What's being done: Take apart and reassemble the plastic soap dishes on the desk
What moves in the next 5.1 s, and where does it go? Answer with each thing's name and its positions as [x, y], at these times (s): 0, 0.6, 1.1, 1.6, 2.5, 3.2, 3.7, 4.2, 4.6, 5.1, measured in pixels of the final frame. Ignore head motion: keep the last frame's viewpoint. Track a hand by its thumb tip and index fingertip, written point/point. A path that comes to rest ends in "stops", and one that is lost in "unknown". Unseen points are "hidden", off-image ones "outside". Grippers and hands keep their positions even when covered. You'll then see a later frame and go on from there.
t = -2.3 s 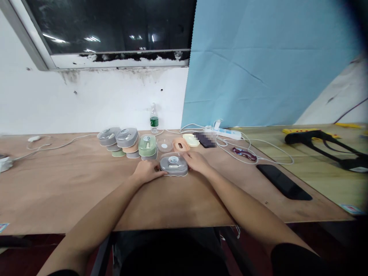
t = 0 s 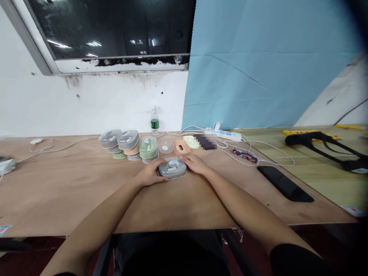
clear soap dish lid with round sticker: [172, 166] [148, 137] [154, 142] [168, 153] [174, 160] [177, 157] [147, 139] stops
gray slotted soap dish body: [172, 169] [148, 140] [154, 145] [168, 156] [173, 163] [177, 160] [147, 142] stops
cream soap dish base tray: hidden [159, 152] [162, 158] [173, 169] hidden hidden hidden hidden hidden hidden
left hand: [168, 181]/[168, 162] [152, 151]/[143, 139] [156, 155]/[148, 143] [163, 170]/[161, 153] [165, 175]/[168, 156] [169, 177]/[170, 159] [149, 153]/[143, 140] [148, 151]/[142, 138] [147, 149]/[141, 139] [164, 171]/[164, 169]
right hand: [180, 157]/[185, 166] [182, 153]/[184, 161] [172, 163]/[173, 151] [176, 157]/[176, 161] [183, 152]/[176, 153] [188, 147]/[177, 151] [187, 147]/[177, 152] [184, 148]/[177, 153] [191, 146]/[191, 150] [191, 150]/[191, 144]

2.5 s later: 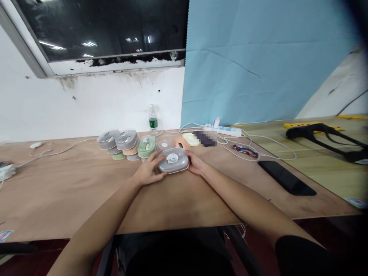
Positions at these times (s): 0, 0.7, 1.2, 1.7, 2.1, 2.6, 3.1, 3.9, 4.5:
clear soap dish lid with round sticker: [173, 159] [176, 156] [145, 138] stops
gray slotted soap dish body: [173, 162] [176, 159] [145, 142] stops
cream soap dish base tray: [191, 139] [191, 139] [191, 139] [191, 139] [191, 139] [191, 139] [192, 143] [172, 161] [172, 169]
left hand: [165, 174]/[167, 155] [169, 176]/[169, 158] [148, 153]/[141, 140] [146, 151]/[140, 138] [146, 149]/[140, 139] [164, 170]/[164, 168] [161, 169]/[161, 168] [163, 171]/[159, 152] [162, 171]/[163, 165]
right hand: [182, 150]/[175, 151] [187, 145]/[176, 149] [186, 145]/[176, 151] [184, 146]/[176, 152] [190, 143]/[191, 148] [190, 148]/[191, 142] [192, 150]/[191, 148] [180, 153]/[181, 156] [181, 155]/[179, 148]

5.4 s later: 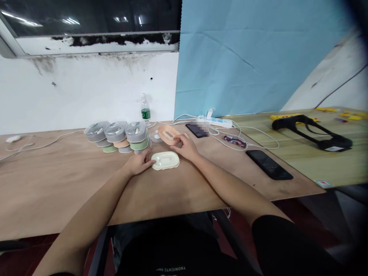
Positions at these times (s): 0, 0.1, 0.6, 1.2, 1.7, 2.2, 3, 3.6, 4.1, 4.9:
peach slotted soap dish body: [169, 135] [166, 137] [164, 146] [165, 158] [166, 159] [166, 159] [165, 159] [166, 157] [170, 147] [160, 145]
clear soap dish lid with round sticker: [156, 136] [156, 136] [156, 136] [156, 136] [156, 136] [175, 135] [166, 155] [166, 153] [169, 143] [160, 141]
left hand: [155, 161]/[153, 150] [154, 160]/[152, 147] [151, 154]/[148, 145] [152, 154]/[148, 163] [154, 154]/[150, 162] [153, 155]/[151, 151] [153, 151]/[148, 164] [151, 151]/[151, 161] [156, 159]/[156, 159] [155, 159]/[154, 152]
right hand: [172, 147]/[174, 139] [171, 148]/[173, 141] [175, 145]/[174, 139] [172, 150]/[179, 156] [169, 140]/[166, 134] [179, 137]/[184, 141] [174, 152]/[184, 162] [173, 160]/[170, 145] [171, 149]/[176, 136] [170, 154]/[171, 139]

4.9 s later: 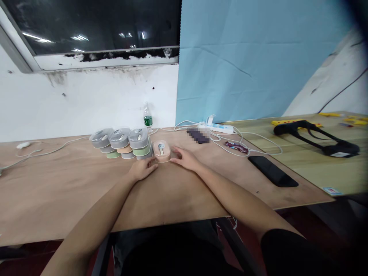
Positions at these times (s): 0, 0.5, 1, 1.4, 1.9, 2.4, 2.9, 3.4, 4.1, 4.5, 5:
clear soap dish lid with round sticker: [162, 147] [160, 148] [160, 148] [160, 148] [160, 148] [160, 148] [161, 147] [172, 142] [180, 139] [174, 137] [172, 139]
black smartphone: [273, 171] [273, 171] [256, 176] [132, 190] [108, 186] [71, 197] [60, 205] stops
left hand: [157, 166]/[156, 159] [151, 169]/[151, 164] [99, 184]/[99, 182] [133, 199]/[133, 177] [115, 189]/[112, 172] [75, 202]/[75, 183] [132, 185]/[131, 165] [167, 168]/[168, 164] stops
right hand: [172, 160]/[172, 145] [226, 151]/[234, 144] [244, 179]/[252, 172] [149, 192]/[147, 168] [167, 169]/[166, 157] [171, 167]/[170, 154] [165, 160]/[168, 141] [174, 144]/[175, 141] [177, 145]/[182, 139] [172, 140]/[175, 134] [169, 143]/[175, 137]

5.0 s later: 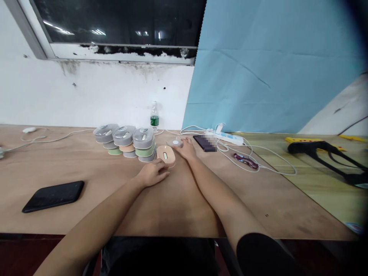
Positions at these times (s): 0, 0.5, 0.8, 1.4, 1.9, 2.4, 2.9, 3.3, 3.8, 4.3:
cream soap dish base tray: hidden hidden hidden hidden hidden hidden hidden hidden [174, 157] [187, 138]
clear soap dish lid with round sticker: [177, 143] [173, 142] [169, 140] [163, 140] stops
left hand: [167, 173]/[169, 169] [169, 173]/[171, 162] [169, 172]/[171, 164] [171, 175]/[165, 165] [171, 169]/[163, 153] [168, 163]/[162, 154] [167, 162]/[164, 157] [171, 169]/[165, 156] [161, 156]/[166, 160] [170, 170]/[166, 152]
right hand: [173, 146]/[180, 140] [173, 147]/[177, 145] [171, 146]/[174, 136] [178, 155]/[173, 147] [176, 157]/[173, 146] [181, 153]/[178, 154] [183, 154]/[181, 156] [183, 154]/[181, 157] [187, 152]/[187, 153] [192, 147]/[196, 143]

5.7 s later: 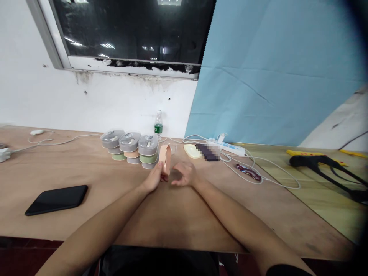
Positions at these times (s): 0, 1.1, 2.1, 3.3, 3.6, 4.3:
peach slotted soap dish body: [167, 161] [181, 151] stops
left hand: [160, 160]/[169, 171] [173, 175]/[174, 170] [174, 178]/[176, 172] [175, 178]/[176, 172] [175, 181]/[176, 173] [152, 156]/[147, 143]
right hand: [170, 182]/[172, 171] [185, 158]/[186, 159] [187, 158]/[184, 155] [183, 155]/[185, 150] [183, 155]/[187, 149] [182, 158]/[185, 152]

